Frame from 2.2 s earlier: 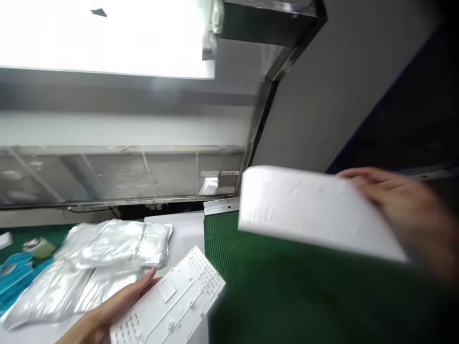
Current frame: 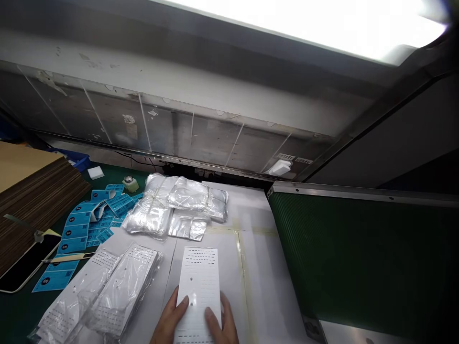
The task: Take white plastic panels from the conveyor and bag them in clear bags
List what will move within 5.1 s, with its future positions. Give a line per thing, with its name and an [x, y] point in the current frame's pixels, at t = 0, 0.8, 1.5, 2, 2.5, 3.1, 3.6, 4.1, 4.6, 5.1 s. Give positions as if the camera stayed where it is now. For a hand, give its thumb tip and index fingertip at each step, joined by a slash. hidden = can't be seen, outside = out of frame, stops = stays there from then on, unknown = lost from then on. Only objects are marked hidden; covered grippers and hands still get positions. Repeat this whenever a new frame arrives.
white perforated plastic panel: [198, 296] [230, 285] [229, 286] [231, 287] [234, 283] [213, 238] [203, 256] [191, 266] [210, 266] [190, 317]
clear plastic bag: hidden hidden [182, 225] [176, 231] [179, 239] [202, 257] [193, 275] [184, 289] [198, 302] [206, 261]
left hand: [188, 293]/[192, 282] [199, 231]/[200, 227] [185, 222]/[183, 223] [176, 223]/[175, 228] [185, 231]/[184, 232] [199, 239]/[199, 248] [192, 265]/[192, 261] [193, 276]/[192, 287] [190, 292]/[183, 294] [191, 253]/[193, 246]
right hand: [211, 303]/[215, 291] [235, 294]/[239, 286] [236, 295]/[239, 286] [237, 294]/[240, 286] [242, 288]/[249, 278] [213, 264]/[213, 256] [208, 272]/[202, 270] [193, 295]/[190, 286] [217, 272]/[212, 276] [232, 339]/[225, 331]

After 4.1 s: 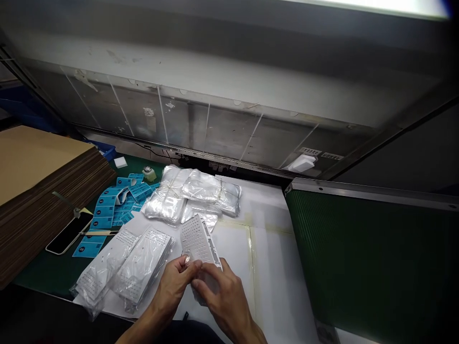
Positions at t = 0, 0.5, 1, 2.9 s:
white perforated plastic panel: [200, 252] [219, 255] [196, 297] [200, 318]
clear plastic bag: [192, 271] [205, 286] [215, 250] [195, 318]
left hand: [201, 261]/[200, 271] [198, 275]/[191, 277] [200, 241]/[203, 235] [164, 290]/[180, 308]
right hand: [200, 279]/[198, 270] [225, 261]/[220, 265] [236, 325]/[230, 317] [234, 300]/[228, 331]

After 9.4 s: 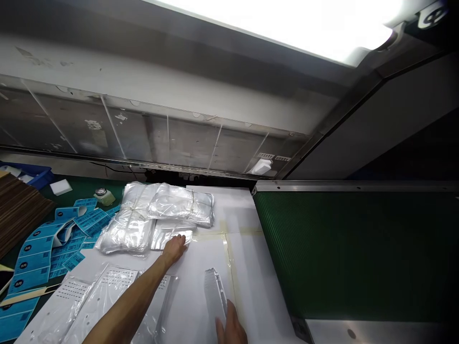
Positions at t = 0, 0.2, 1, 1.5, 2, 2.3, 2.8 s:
white perforated plastic panel: [216, 300] [216, 301] [217, 302] [217, 301] [223, 313] [210, 296] [200, 297]
clear plastic bag: hidden hidden [177, 238] [178, 238] [181, 240] [181, 248] [183, 322]
left hand: [186, 246]/[184, 243] [186, 245]/[183, 243] [185, 240]/[183, 239] [184, 235]/[183, 237] [181, 242]/[180, 240] [177, 256]/[176, 256] [174, 319]/[171, 330]
right hand: [223, 317]/[225, 301] [223, 317]/[225, 301] [224, 318]/[226, 301] [225, 319]/[226, 301] [231, 310]/[229, 293] [211, 300]/[209, 297] [202, 306]/[198, 315]

